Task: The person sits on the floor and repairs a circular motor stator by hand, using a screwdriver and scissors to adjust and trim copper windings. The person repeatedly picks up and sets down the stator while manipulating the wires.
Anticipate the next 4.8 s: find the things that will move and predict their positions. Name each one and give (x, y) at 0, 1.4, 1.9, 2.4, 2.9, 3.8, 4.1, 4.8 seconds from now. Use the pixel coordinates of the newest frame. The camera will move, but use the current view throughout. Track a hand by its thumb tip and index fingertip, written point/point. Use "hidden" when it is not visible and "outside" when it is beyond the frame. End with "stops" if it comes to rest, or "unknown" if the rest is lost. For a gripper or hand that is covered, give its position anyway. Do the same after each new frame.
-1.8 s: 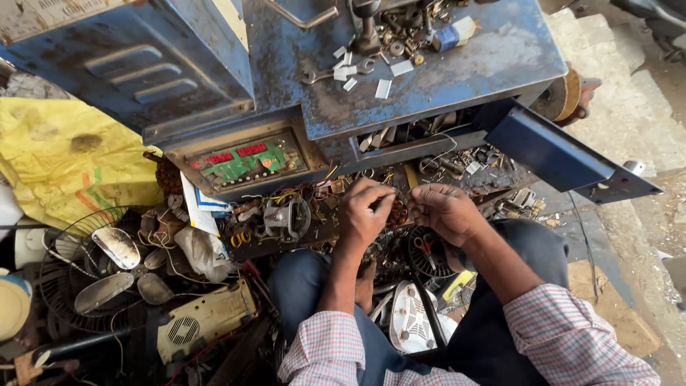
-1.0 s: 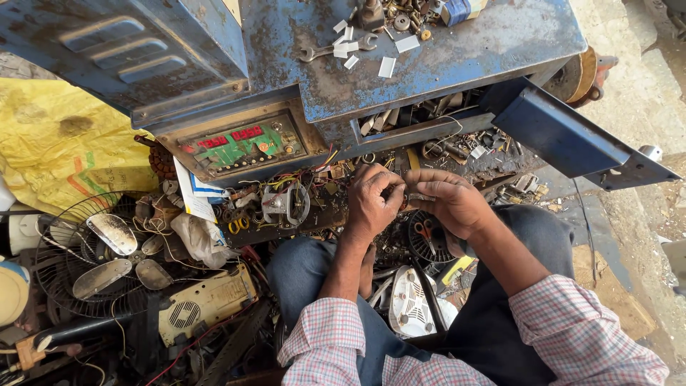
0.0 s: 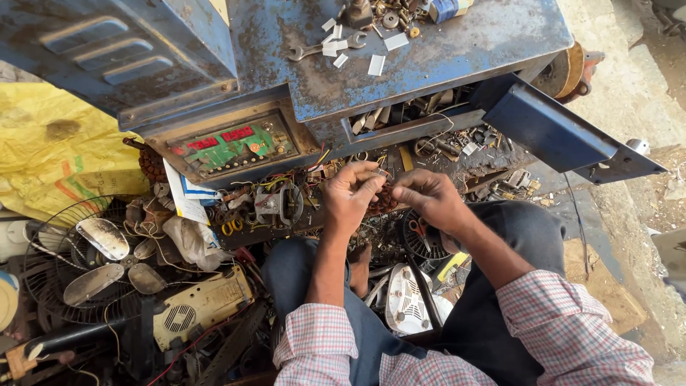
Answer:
left hand: (381, 177)/(377, 166) (392, 179)/(390, 176) (392, 181)/(390, 179) (390, 179)/(388, 178) (389, 180)/(387, 178) (394, 183)/(392, 177) (391, 181)/(391, 177) (384, 183)/(386, 175)
right hand: (397, 194)/(394, 192) (408, 183)/(394, 167) (409, 183)/(394, 169) (408, 196)/(397, 170) (405, 201)/(402, 165) (405, 185)/(395, 167) (402, 188)/(404, 175) (399, 190)/(401, 183)

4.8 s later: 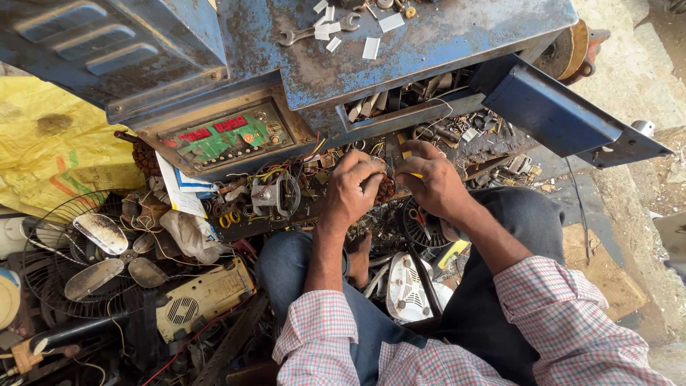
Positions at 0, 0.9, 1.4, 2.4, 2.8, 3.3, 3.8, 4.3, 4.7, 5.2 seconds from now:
circular motor stator with copper windings: (387, 184) (387, 184) (387, 184) (387, 184) (387, 184) (387, 175) (388, 175) (375, 176) (368, 177) (367, 175)
left hand: (383, 174)/(385, 165) (388, 180)/(383, 174) (375, 178)/(372, 175) (381, 175)/(382, 168) (383, 175)/(383, 170) (368, 170)/(371, 164) (369, 172)/(382, 167) (375, 184)/(363, 169) (367, 181)/(372, 175) (368, 183)/(371, 180)
right hand: (399, 180)/(400, 173) (392, 178)/(394, 179) (397, 166)/(393, 156) (393, 170)/(389, 163) (390, 159)/(391, 166) (384, 158)/(386, 167) (385, 159)/(386, 166) (386, 160)/(385, 168) (387, 164)/(383, 166) (385, 158)/(379, 157)

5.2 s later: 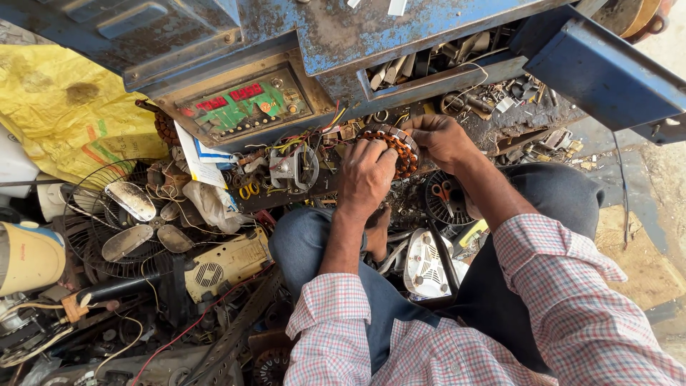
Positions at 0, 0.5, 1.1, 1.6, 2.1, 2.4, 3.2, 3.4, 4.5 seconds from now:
left hand: (389, 158)/(392, 155) (395, 154)/(397, 150) (397, 157)/(398, 155) (399, 152)/(389, 147) (394, 152)/(378, 141) (394, 155)/(377, 140) (402, 154)/(381, 140) (400, 156)/(382, 142) (397, 150)/(388, 145)
right hand: (408, 132)/(402, 130) (409, 130)/(401, 135) (413, 140)/(402, 135) (417, 144)/(407, 141) (417, 147)/(407, 143) (414, 145)/(408, 141) (415, 140)/(409, 138) (415, 137)/(405, 134) (410, 133)/(407, 131)

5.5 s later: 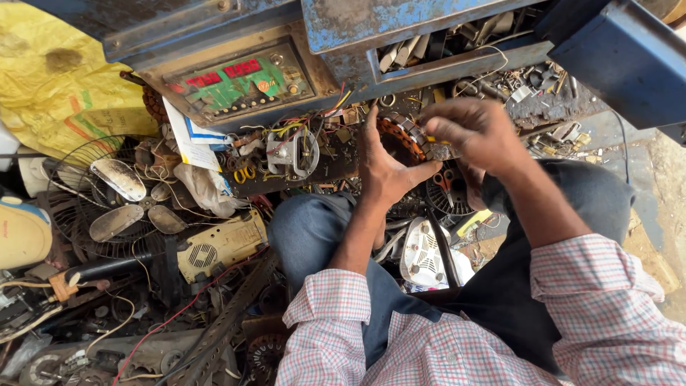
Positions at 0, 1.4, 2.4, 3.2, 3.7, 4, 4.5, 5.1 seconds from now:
left hand: (436, 163)/(373, 105) (364, 175)/(353, 163) (351, 195)/(342, 184) (355, 192)/(346, 184) (364, 200)/(354, 200) (351, 189)/(349, 188) (349, 178)/(338, 158) (345, 174)/(348, 164)
right hand: (432, 128)/(428, 114) (423, 151)/(431, 125) (412, 148)/(426, 116) (419, 144)/(430, 111) (421, 140)/(432, 112) (419, 141)/(430, 113) (483, 100)/(486, 89) (507, 114)/(510, 104)

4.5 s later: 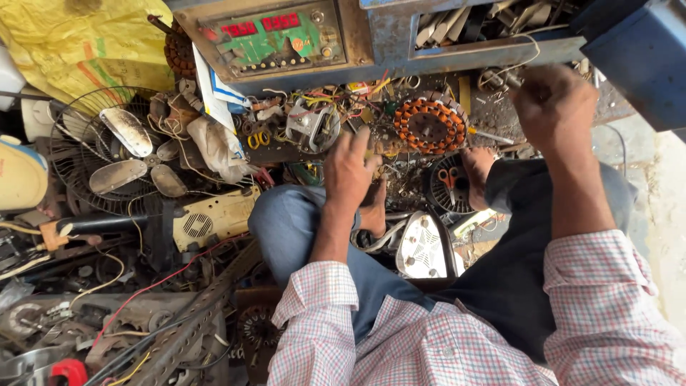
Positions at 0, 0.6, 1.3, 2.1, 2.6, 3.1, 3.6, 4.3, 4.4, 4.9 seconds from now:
orange-handled scissors: (449, 180) (449, 180) (449, 180) (449, 180) (449, 180) (449, 180) hidden hidden hidden (458, 121)
long yellow insulation strip: hidden hidden (376, 103) (484, 119) (348, 54) (382, 68) (436, 80) (507, 94) (485, 80) (459, 50)
left hand: (370, 152)/(364, 130) (369, 146)/(373, 137) (342, 137)/(335, 132) (412, 134)/(415, 127) (334, 121)/(331, 112) (350, 127)/(348, 118) (406, 133)/(408, 126) (435, 119)/(436, 112) (432, 116)/(433, 107) (393, 101)/(391, 90)
right hand: (523, 87)/(527, 77) (543, 106)/(547, 97) (528, 87)/(535, 79) (437, 130)/(432, 126) (569, 59)/(570, 50) (473, 216)/(479, 214) (453, 189)/(457, 191) (452, 187)/(453, 186) (452, 192)/(453, 190) (467, 147)/(467, 132)

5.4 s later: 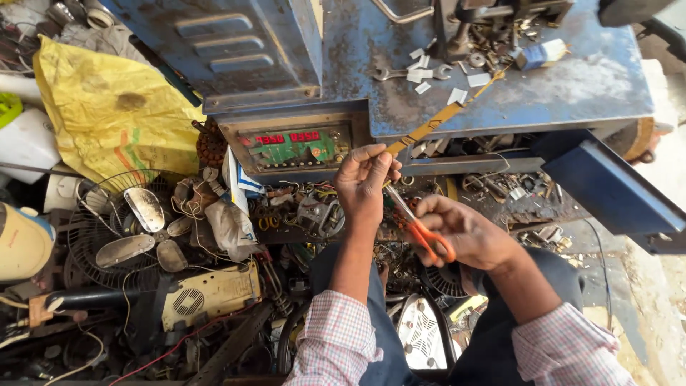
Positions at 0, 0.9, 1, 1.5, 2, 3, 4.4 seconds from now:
circular motor stator with copper windings: (407, 214) (407, 214) (407, 214) (407, 214) (407, 214) (407, 214) (424, 209)
orange-handled scissors: (420, 228) (422, 163) (421, 156) (449, 194) (481, 193) hidden hidden
long yellow insulation strip: (439, 118) (460, 99) (455, 88) (456, 103) stops
left hand: (385, 156)/(383, 147) (403, 133)/(402, 122) (402, 120)/(402, 110) (400, 168)/(400, 156) (420, 213)/(421, 205) (429, 208)/(426, 203) (426, 206)/(426, 203)
right hand: (442, 241)/(422, 217) (428, 187)/(416, 148) (428, 176)/(417, 140) (464, 217)/(443, 183) (479, 214)/(484, 190) (440, 212)/(436, 199) (445, 218)/(441, 190)

